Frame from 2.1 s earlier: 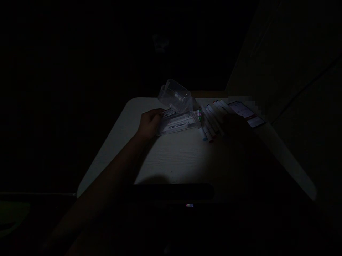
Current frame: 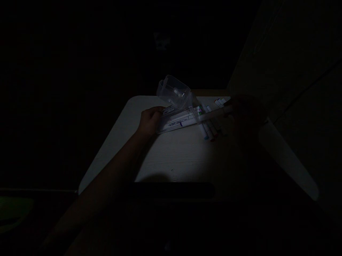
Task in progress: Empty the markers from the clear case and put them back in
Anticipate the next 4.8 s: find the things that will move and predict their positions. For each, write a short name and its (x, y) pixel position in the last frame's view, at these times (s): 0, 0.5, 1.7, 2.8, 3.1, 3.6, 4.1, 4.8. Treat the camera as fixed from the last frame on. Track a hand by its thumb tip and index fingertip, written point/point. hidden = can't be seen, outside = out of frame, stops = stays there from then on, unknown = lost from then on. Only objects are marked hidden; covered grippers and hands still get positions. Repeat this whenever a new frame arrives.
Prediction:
white marker with dark blue ends: (207, 117) (197, 120) (182, 125) stops
white marker with light blue ends: (217, 114) (217, 114) (217, 114) (217, 114) (216, 116) (224, 109) (240, 98) (214, 104)
right hand: (232, 100)/(229, 101) (218, 108)/(214, 108) (205, 118)/(201, 119) (220, 125)/(217, 117) (221, 125)/(220, 121) (231, 109)/(230, 102) (252, 94)/(265, 80) (224, 102)/(233, 95)

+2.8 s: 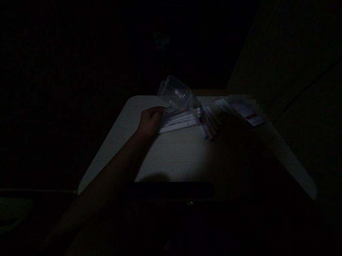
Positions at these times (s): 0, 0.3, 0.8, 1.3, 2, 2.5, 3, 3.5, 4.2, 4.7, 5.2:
white marker with light blue ends: (213, 116) (216, 116) (223, 109) (239, 97) (213, 103) (196, 112) (185, 115) (184, 114) (184, 115) (184, 115) hidden
white marker with dark ends: (211, 119) (211, 119) (211, 119) (211, 119) (211, 119) (211, 119) (211, 119) (211, 119) (217, 112) (214, 112) (210, 111)
right hand: (219, 125)/(216, 117) (220, 124)/(220, 121) (231, 109)/(229, 102) (251, 94)/(264, 80) (224, 102)/(232, 95) (210, 110)/(214, 103) (216, 107)/(213, 104) (217, 121)/(213, 121) (221, 114)/(220, 112) unknown

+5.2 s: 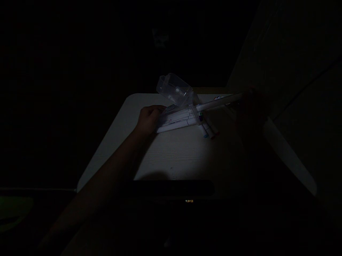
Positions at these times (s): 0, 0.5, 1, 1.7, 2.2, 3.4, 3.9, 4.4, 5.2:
white marker with dark ends: (210, 108) (204, 107) (196, 113) (195, 111) (183, 113) hidden hidden hidden hidden
white marker with pink ends: (213, 126) (213, 126) (213, 126) (213, 126) (213, 126) (219, 105) (218, 104) (217, 104) (193, 111)

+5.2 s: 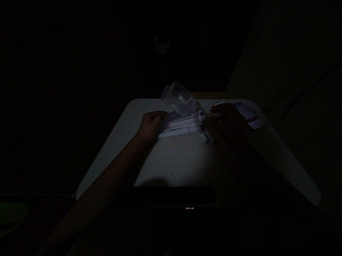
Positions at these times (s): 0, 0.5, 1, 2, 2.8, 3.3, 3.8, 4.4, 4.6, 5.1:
white marker with pink ends: (195, 120) (183, 123) (183, 122) (183, 122) (183, 122) (183, 122) hidden hidden hidden hidden
white marker with red ends: (210, 137) (210, 137) (210, 137) (213, 126) (224, 107) (219, 110) (213, 113) (203, 117) (194, 124) (191, 123)
right hand: (210, 117)/(209, 111) (215, 116)/(211, 113) (209, 125)/(207, 127) (210, 128)/(210, 124) (233, 104)/(238, 98) unknown

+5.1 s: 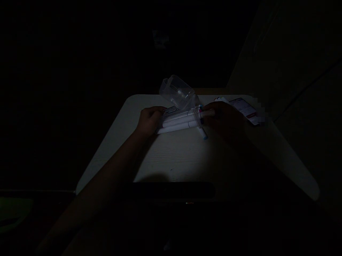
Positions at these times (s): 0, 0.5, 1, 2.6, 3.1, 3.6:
white marker with red ends: (190, 117) (180, 121) stops
right hand: (205, 115)/(203, 110) (215, 110)/(210, 110) (202, 129)/(203, 122) unknown

